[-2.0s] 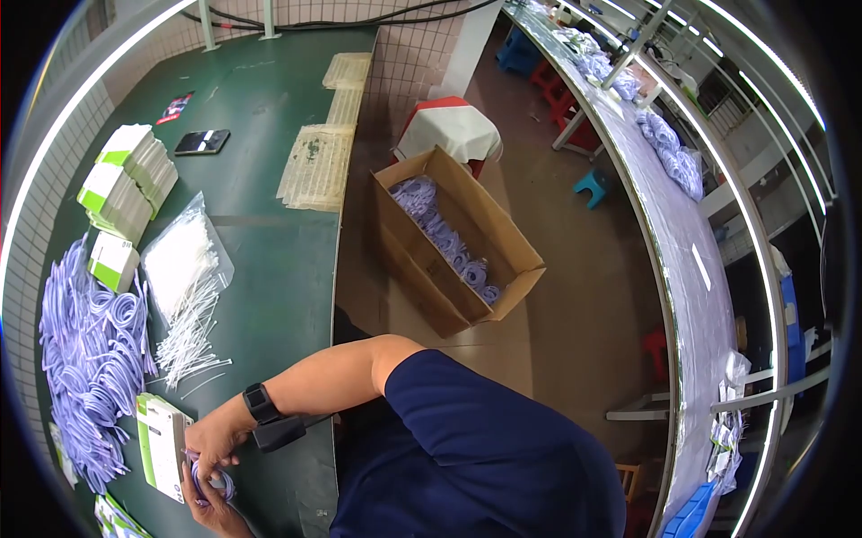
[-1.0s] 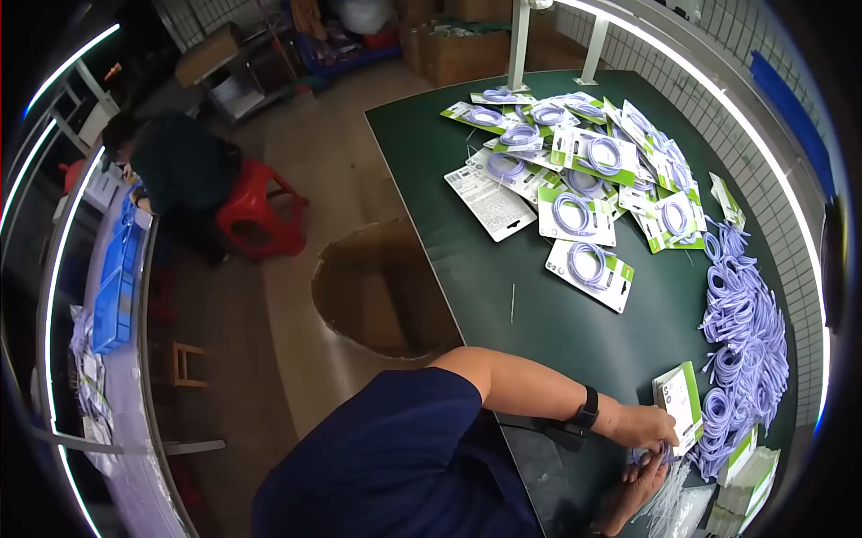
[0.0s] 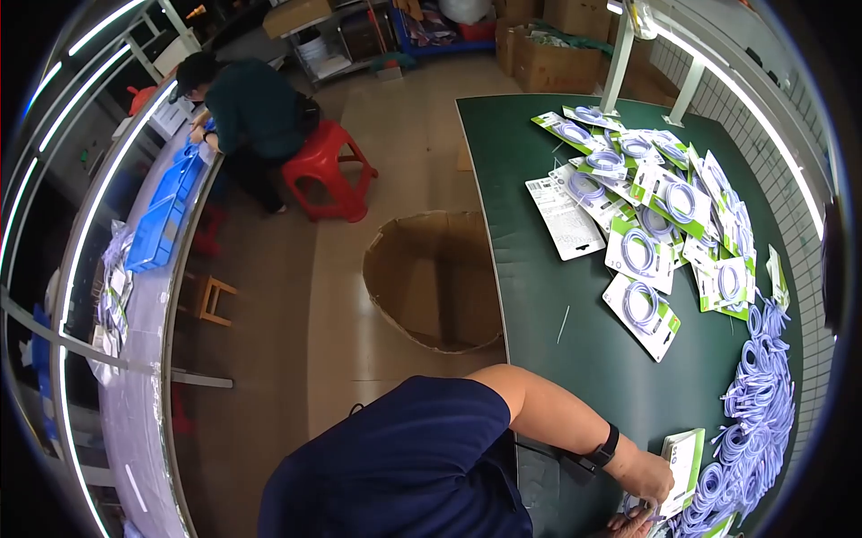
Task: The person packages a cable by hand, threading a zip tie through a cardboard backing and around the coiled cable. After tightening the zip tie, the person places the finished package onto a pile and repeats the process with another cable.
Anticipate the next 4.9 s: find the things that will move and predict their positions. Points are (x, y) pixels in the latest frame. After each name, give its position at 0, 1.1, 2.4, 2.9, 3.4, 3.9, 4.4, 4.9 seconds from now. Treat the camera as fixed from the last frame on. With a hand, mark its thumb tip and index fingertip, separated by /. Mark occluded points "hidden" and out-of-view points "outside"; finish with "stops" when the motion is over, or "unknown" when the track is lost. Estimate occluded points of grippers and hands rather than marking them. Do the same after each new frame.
coiled purple cable: (638, 508) (652, 513) (636, 506) (649, 518) (668, 528) (661, 525) (670, 521) (643, 527)
left hand: (647, 505)/(645, 499) (656, 518)/(668, 512) (668, 497)/(657, 497) (675, 508)/(683, 500) outside (629, 534)/outside (649, 525)/(656, 531) (620, 525)/outside
right hand: (637, 508)/(644, 499) (649, 524)/(632, 519) (631, 517)/(624, 514) (645, 527)/(643, 521) outside/(652, 531) (653, 537)/(669, 526) outside outside/(628, 537)

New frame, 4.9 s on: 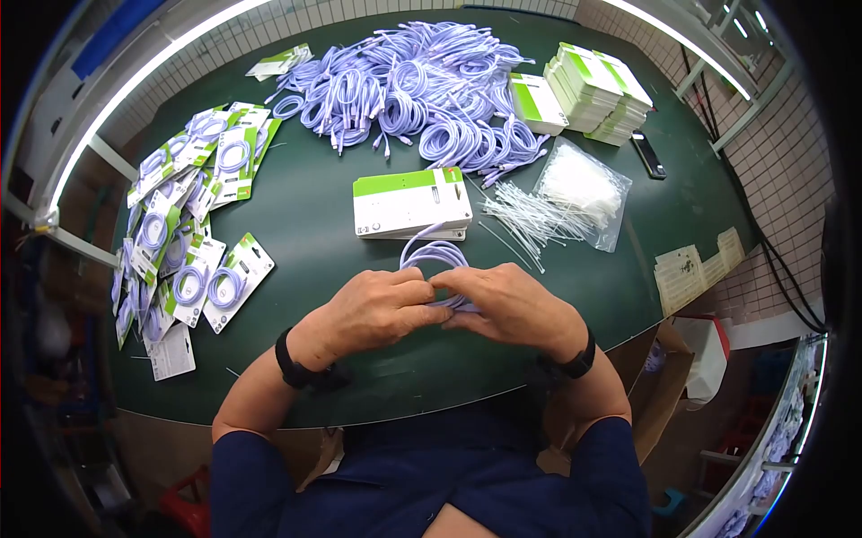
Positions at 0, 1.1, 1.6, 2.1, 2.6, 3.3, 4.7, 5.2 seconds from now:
coiled purple cable: (435, 273) (488, 192) (500, 190) (446, 231) (447, 235) (429, 242) (414, 237) (419, 247)
green and white backing card: (411, 200) (422, 200) (419, 200) (430, 290) (419, 286) (418, 253) (418, 255) (424, 260)
left hand: (423, 313)/(446, 311) (419, 230)/(427, 168) (396, 226)/(407, 180) (410, 299)/(410, 292) (427, 327)/(422, 311) (407, 278)/(420, 260) (405, 237)/(411, 231) (408, 232)/(418, 231)
right hand: (454, 321)/(446, 294) (487, 232)/(490, 221) (497, 222)/(505, 211) (459, 263)/(463, 252) (446, 271)/(454, 260) (441, 286)/(439, 273) (417, 282)/(413, 259) (425, 284)/(419, 262)

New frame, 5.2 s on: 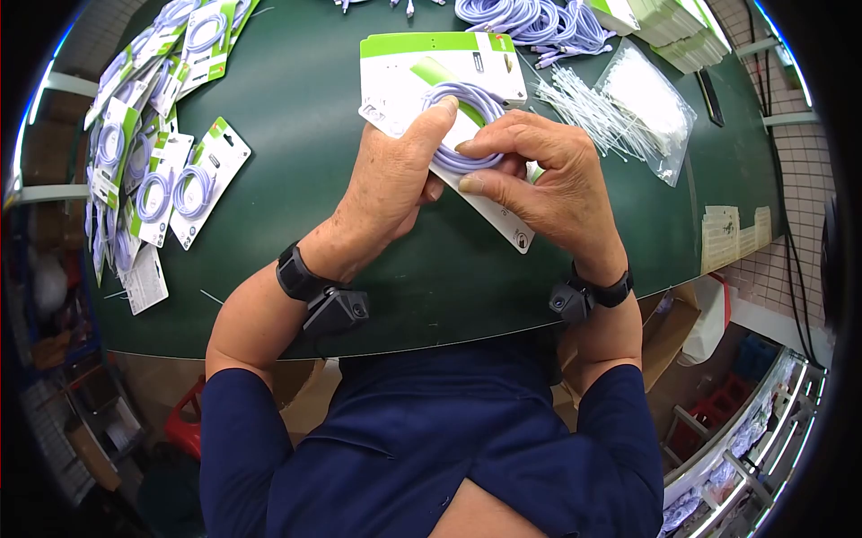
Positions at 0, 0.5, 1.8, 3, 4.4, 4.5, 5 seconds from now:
coiled purple cable: (463, 126) (465, 135) (425, 83) (560, 285) (579, 322) stops
green and white backing card: (454, 145) (464, 163) (447, 93) (518, 251) (499, 292) stops
white zip tie: hidden hidden (561, 84) (601, 123) (567, 236) (564, 235) (532, 242)
left hand: (448, 103)/(461, 104) (453, 127)/(464, 121) (414, 86)/(421, 73) (483, 256)/(519, 228) (465, 285)/(505, 273) (465, 284)/(505, 274) (472, 278)/(505, 261)
right hand: (468, 184)/(463, 150) (472, 168)/(473, 153) (573, 106)/(578, 103) (596, 118)/(597, 103) (519, 233)/(531, 211) (516, 232)/(528, 211) (511, 236)/(511, 223)

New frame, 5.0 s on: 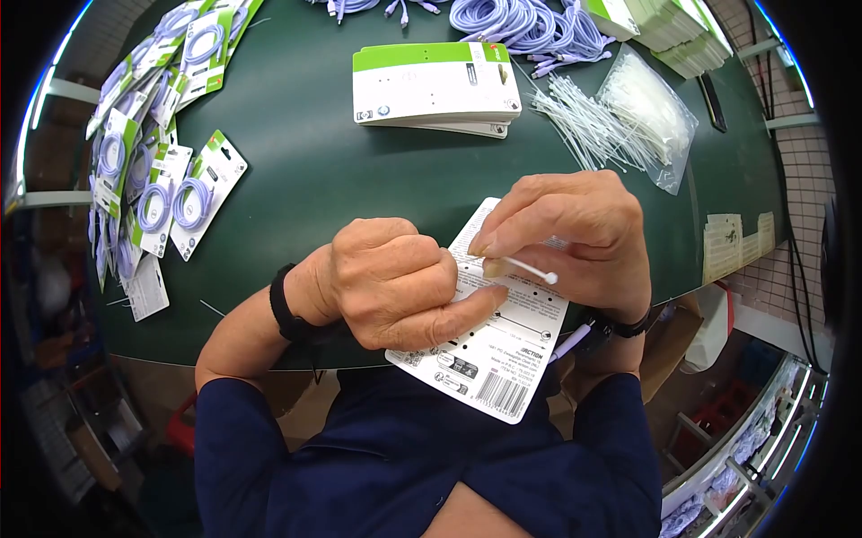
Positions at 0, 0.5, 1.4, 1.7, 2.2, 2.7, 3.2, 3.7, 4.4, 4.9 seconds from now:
coiled purple cable: (570, 342) (579, 311) (503, 59) (480, 36) (515, 66) (522, 68) (525, 69) (522, 74) (535, 81) (540, 84)
green and white backing card: (488, 312) (492, 289) (525, 58) (502, 37) (526, 59) (531, 64) (534, 63) (531, 66) (538, 70) (541, 68)
white zip tie: (519, 265) (509, 196) (494, 135) (479, 178) (501, 208) (504, 207) (513, 216) (510, 197) (529, 121) (540, 133)
left hand: (461, 298)/(491, 283) (471, 271)/(498, 253) (481, 58)/(475, 52) (461, 34)/(472, 30) (491, 70)/(488, 56) (505, 72)/(494, 45) (501, 64)/(494, 22) (493, 79)/(487, 42) (512, 93)/(517, 68) (520, 103)/(529, 69)
right hand: (498, 258)/(496, 247) (504, 215)/(502, 184) (509, 148)/(510, 139) (478, 206)/(478, 210) (514, 169)/(507, 159) (505, 162)/(513, 151) (502, 166)/(519, 158) (496, 170)/(520, 156) (534, 136)/(541, 121) (536, 162)/(533, 160)

